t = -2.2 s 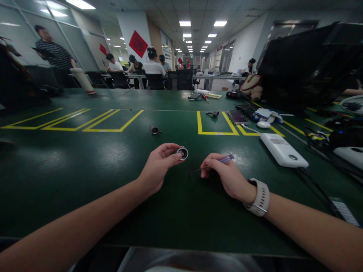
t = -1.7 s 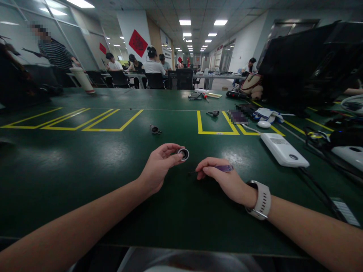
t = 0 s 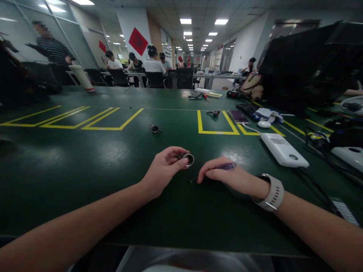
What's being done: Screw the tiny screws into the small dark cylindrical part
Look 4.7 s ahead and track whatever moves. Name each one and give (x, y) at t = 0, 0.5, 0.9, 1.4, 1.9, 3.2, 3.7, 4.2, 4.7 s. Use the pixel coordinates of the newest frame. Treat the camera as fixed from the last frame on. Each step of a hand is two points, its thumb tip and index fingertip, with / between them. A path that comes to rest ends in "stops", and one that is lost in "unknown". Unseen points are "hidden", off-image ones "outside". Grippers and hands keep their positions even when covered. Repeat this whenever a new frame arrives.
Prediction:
small dark cylindrical part with silver rim: (188, 159) (187, 158) (184, 155) (190, 160) (187, 164) (180, 142) (181, 145) (180, 145) (182, 148)
purple-handled screwdriver: (218, 169) (217, 174) (215, 189) (215, 184) (212, 190) (207, 145) (203, 153) (201, 145) (203, 146)
tiny screw: (191, 181) (191, 183) (188, 169) hidden hidden hidden hidden hidden hidden
left hand: (190, 161)/(189, 153) (190, 159)/(189, 151) (187, 157)/(186, 147) (192, 163)/(192, 152) (190, 163)/(192, 156) (189, 144)/(183, 144) (189, 145)/(184, 147) (188, 145)/(183, 147) (189, 149)/(186, 151)
right hand: (206, 174)/(199, 185) (204, 178)/(198, 190) (203, 186)/(192, 186) (205, 180)/(196, 176) (203, 185)/(195, 182) (200, 143)/(195, 144) (193, 152)/(189, 154) (200, 142)/(195, 146) (201, 143)/(198, 147)

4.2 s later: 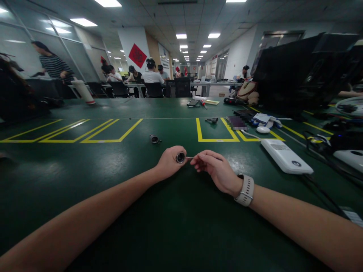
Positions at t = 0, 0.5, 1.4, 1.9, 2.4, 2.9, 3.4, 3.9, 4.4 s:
purple-handled screwdriver: (202, 159) (204, 160) (209, 162) (206, 161) (209, 162) (212, 162) (208, 165) (208, 164) (208, 162)
right hand: (200, 156)/(196, 161) (201, 157)/(198, 162) (201, 159)/(198, 166) (204, 156)/(201, 163) (207, 158)/(206, 165) (207, 157)/(206, 166) (198, 163)/(195, 171) (198, 160)/(195, 168) (200, 157)/(196, 165)

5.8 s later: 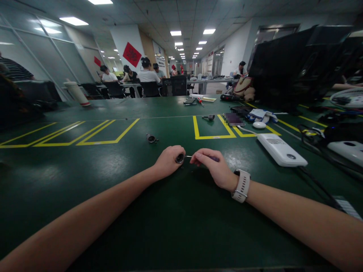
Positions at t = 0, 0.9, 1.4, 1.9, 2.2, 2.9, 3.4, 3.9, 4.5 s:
small dark cylindrical part with silver rim: (180, 158) (180, 159) (180, 161) (180, 160) (180, 159) (156, 137) (155, 153) (162, 149) (170, 159)
purple-handled screwdriver: (204, 158) (203, 159) (202, 156) (204, 156) (205, 156) (182, 173) (198, 198) (198, 166) (208, 164)
left hand: (182, 159)/(183, 160) (182, 160)/(183, 161) (181, 161)/(183, 163) (181, 161)/(183, 162) (181, 159)/(182, 160) (164, 135)/(159, 137) (165, 154)/(161, 150) (174, 149)/(170, 144) (178, 164)/(175, 151)
right hand: (195, 155)/(191, 163) (194, 155)/(191, 164) (198, 151)/(196, 160) (201, 149)/(202, 159) (203, 149)/(204, 158) (181, 179)/(172, 174) (200, 203)/(185, 204) (190, 171)/(185, 171) (198, 158)/(203, 174)

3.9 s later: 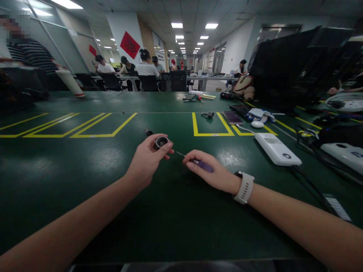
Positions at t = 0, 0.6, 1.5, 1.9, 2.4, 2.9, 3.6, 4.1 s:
small dark cylindrical part with silver rim: (161, 143) (169, 153) (176, 160) (177, 163) (175, 165) (171, 158) (172, 155) (177, 158)
purple-handled screwdriver: (197, 162) (208, 160) (208, 183) (201, 188) (199, 193) (212, 159) (209, 168) (210, 182)
left hand: (174, 143)/(169, 138) (177, 159)/(174, 146) (180, 166)/(181, 152) (181, 166)/(182, 154) (180, 163)/(183, 156) (178, 161)/(174, 150) (176, 157)/(174, 147) (180, 162)/(177, 151)
right hand: (189, 166)/(184, 166) (198, 154)/(202, 169) (195, 182)/(191, 182) (191, 184)/(185, 183) (188, 185)/(184, 189) (199, 158)/(192, 165) (194, 168)/(196, 180) (196, 177)/(189, 176)

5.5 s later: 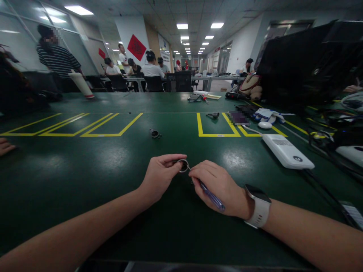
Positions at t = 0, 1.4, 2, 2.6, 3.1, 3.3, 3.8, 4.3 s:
small dark cylindrical part with silver rim: (183, 165) (179, 154) (185, 161) (185, 166) (182, 163) (182, 157) (181, 147) (181, 151)
purple-handled screwdriver: (206, 190) (211, 178) (215, 185) (210, 189) (216, 182) (215, 159) (209, 150) (202, 161)
left hand: (187, 163)/(188, 157) (182, 158)/(179, 147) (187, 164)/(186, 154) (187, 165)/(188, 158) (187, 165)/(186, 154) (184, 165)/(186, 149) (189, 150)/(183, 146) (185, 152)/(183, 153)
right hand: (196, 184)/(188, 182) (201, 174)/(195, 175) (201, 177)/(194, 178) (196, 181)/(189, 179) (200, 174)/(193, 176) (200, 154)/(197, 156) (199, 151)/(197, 151) (193, 161)/(187, 160)

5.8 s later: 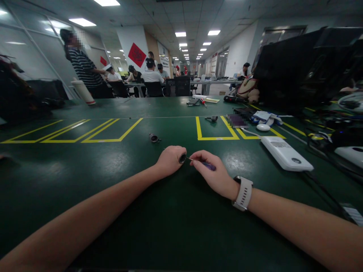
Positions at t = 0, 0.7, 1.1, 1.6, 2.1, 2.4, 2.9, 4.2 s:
right hand: (195, 162)/(190, 162) (195, 162)/(191, 165) (201, 153)/(197, 156) (196, 161)/(192, 165) (200, 155)/(198, 157) (202, 155)/(200, 159) (196, 159)/(192, 162) (201, 154)/(197, 158)

